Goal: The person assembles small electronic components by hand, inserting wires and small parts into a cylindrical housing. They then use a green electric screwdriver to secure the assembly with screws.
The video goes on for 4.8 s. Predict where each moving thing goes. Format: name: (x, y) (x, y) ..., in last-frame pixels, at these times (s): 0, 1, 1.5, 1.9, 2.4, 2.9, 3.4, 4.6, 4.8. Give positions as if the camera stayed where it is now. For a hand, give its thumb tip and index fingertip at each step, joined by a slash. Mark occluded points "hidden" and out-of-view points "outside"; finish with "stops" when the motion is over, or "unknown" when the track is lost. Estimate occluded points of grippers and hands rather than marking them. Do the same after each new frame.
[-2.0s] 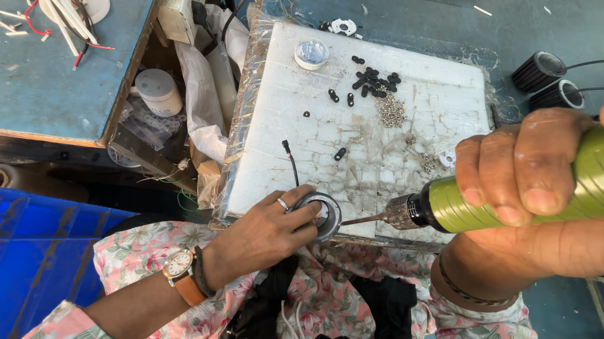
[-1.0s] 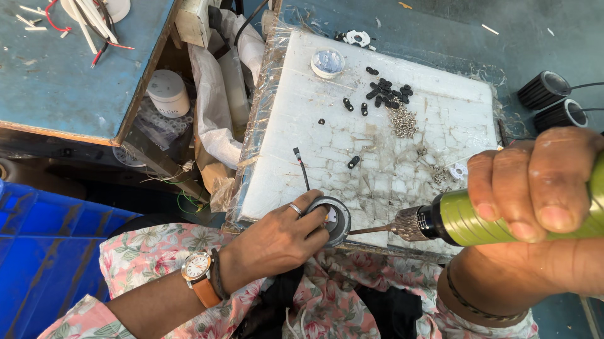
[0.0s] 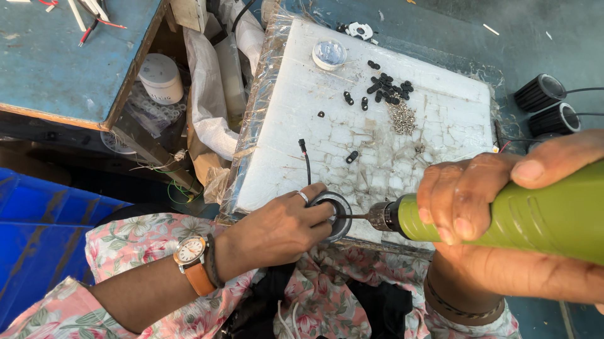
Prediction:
green electric screwdriver: (510, 215) (512, 222) (520, 243) (515, 210) (512, 208) (513, 234) (531, 216) (520, 178) (520, 180)
left hand: (308, 234)/(317, 228) (315, 250)/(320, 231) (312, 246)/(319, 230) (309, 242)/(317, 230) (311, 238)/(314, 230) (311, 242)/(311, 230) (309, 236)/(323, 226) (331, 247)/(328, 188) (333, 249)/(329, 189)
right hand: outside/(517, 189) outside/(513, 194) outside/(510, 224) outside/(504, 195) outside/(501, 195) outside/(502, 214) outside/(519, 200) outside/(457, 156) (603, 242)/(474, 166)

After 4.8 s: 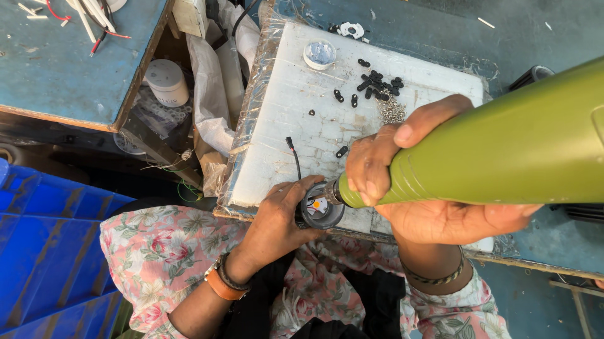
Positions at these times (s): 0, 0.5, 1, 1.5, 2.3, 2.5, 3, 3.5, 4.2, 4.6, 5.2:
green electric screwdriver: (481, 155) (491, 156) (488, 136) (485, 164) (511, 182) (500, 177) (489, 174) (491, 176) (516, 161) (585, 93) (592, 79)
black cylindrical lamp housing with wire: (320, 207) (320, 207) (321, 208) (319, 209) (319, 208) (321, 207) (322, 204) (321, 204) (321, 205) (326, 197) (336, 183)
left hand: (326, 235)/(319, 177) (322, 233)/(319, 179) (321, 233)/(320, 178) (323, 231)/(322, 181) (319, 242)/(314, 209) (314, 239)/(317, 208) (317, 233)/(315, 208) (318, 233)/(313, 206) (314, 234)/(318, 207) (334, 157)/(335, 155) (331, 206)/(346, 171)
right hand: (561, 212)/(436, 143) (544, 225)/(387, 161) (561, 202)/(407, 141) (507, 239)/(377, 164) outside/(490, 165) outside/(471, 174) (603, 233)/(458, 172) outside/(450, 169) outside/(507, 155) outside/(602, 60) outside/(543, 90)

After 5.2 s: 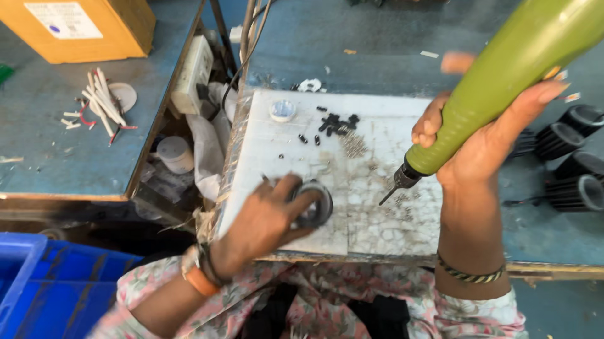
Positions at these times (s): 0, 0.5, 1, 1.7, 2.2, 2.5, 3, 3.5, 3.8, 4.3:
green electric screwdriver: (491, 83) (426, 138) (400, 144) (391, 134) (386, 125) (385, 126) (394, 138) (411, 136) (439, 142) (447, 172)
black cylindrical lamp housing with wire: (311, 205) (300, 223) (305, 227) (306, 230) (306, 229) (305, 228) (305, 229) (306, 227) (305, 226) (300, 229)
left hand: (310, 227)/(316, 193) (307, 253)/(302, 212) (308, 250)/(300, 201) (303, 255)/(303, 211) (303, 254)/(302, 208) (303, 254)/(302, 206) (304, 255)/(303, 204) (302, 254)/(303, 199) (301, 255)/(304, 200) (287, 262)/(296, 243)
right hand: (572, 108)/(460, 97) (512, 155)/(430, 100) (481, 173)/(354, 150) (418, 182)/(305, 169) (415, 171)/(312, 153) (417, 167)/(312, 151) (434, 180)/(318, 167) (512, 165)/(367, 143) (543, 163)/(415, 140) (514, 172)/(453, 139)

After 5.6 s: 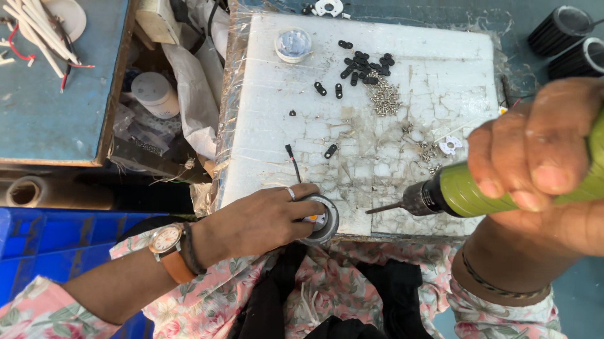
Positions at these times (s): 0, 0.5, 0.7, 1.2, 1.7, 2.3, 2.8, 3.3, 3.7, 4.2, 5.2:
green electric screwdriver: (524, 169) (575, 130) (596, 108) outside outside outside outside outside outside outside outside
left hand: (293, 233)/(305, 227) (296, 231)/(317, 224) (297, 238)/(312, 227) (301, 242)/(310, 226) (298, 242)/(309, 228) (297, 237)/(305, 227) (298, 239)/(308, 228) (299, 240)/(309, 229) (302, 242)/(316, 227) (309, 240)/(316, 226) (313, 251)/(318, 225)
right hand: outside/(563, 180) outside/(543, 116) outside/(520, 102) outside outside outside outside outside outside outside outside

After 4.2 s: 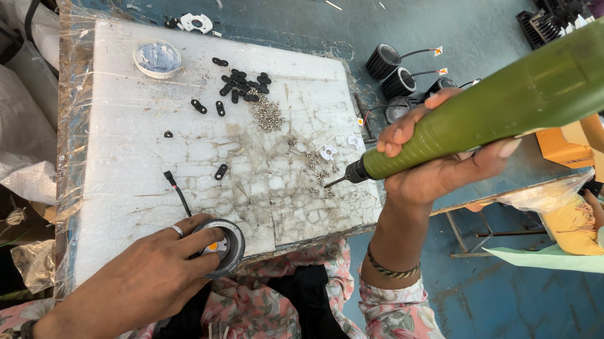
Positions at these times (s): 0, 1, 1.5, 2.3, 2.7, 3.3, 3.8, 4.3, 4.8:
green electric screwdriver: (481, 115) (478, 102) (477, 142) (385, 201) (385, 200) (395, 197) (388, 201) (374, 232) (370, 232)
left hand: (206, 284)/(212, 266) (212, 297)/(213, 265) (221, 296)/(209, 269) (231, 283)/(210, 270) (231, 281)/(210, 273) (217, 289)/(213, 268) stops
right hand: (534, 153)/(429, 118) (509, 135)/(419, 106) (572, 168)/(457, 124) (498, 190)/(432, 165) (514, 210)/(428, 164) (535, 217)/(424, 166) (504, 235)/(367, 189) (484, 275)/(352, 212) (463, 259)/(338, 213)

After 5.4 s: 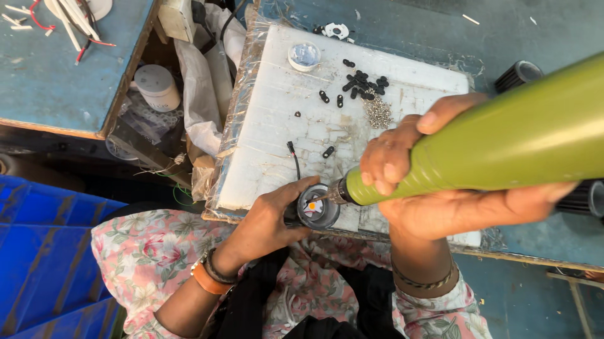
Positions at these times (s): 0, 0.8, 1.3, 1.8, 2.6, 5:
green electric screwdriver: (477, 146) (460, 125) (471, 112) (524, 103) hidden hidden
black cylindrical lamp housing with wire: (316, 207) (312, 209) (309, 212) (303, 215) (309, 233) (297, 212)
left hand: (307, 233)/(313, 176) (311, 235)/(312, 187) (303, 235)/(307, 182) (297, 234)/(298, 199) (312, 258)/(297, 232) (287, 237)/(292, 220)
right hand: (590, 193)/(429, 145) (473, 212)/(358, 132) (511, 189)/(382, 132) (541, 102)/(515, 81) (331, 249)/(335, 231) unknown

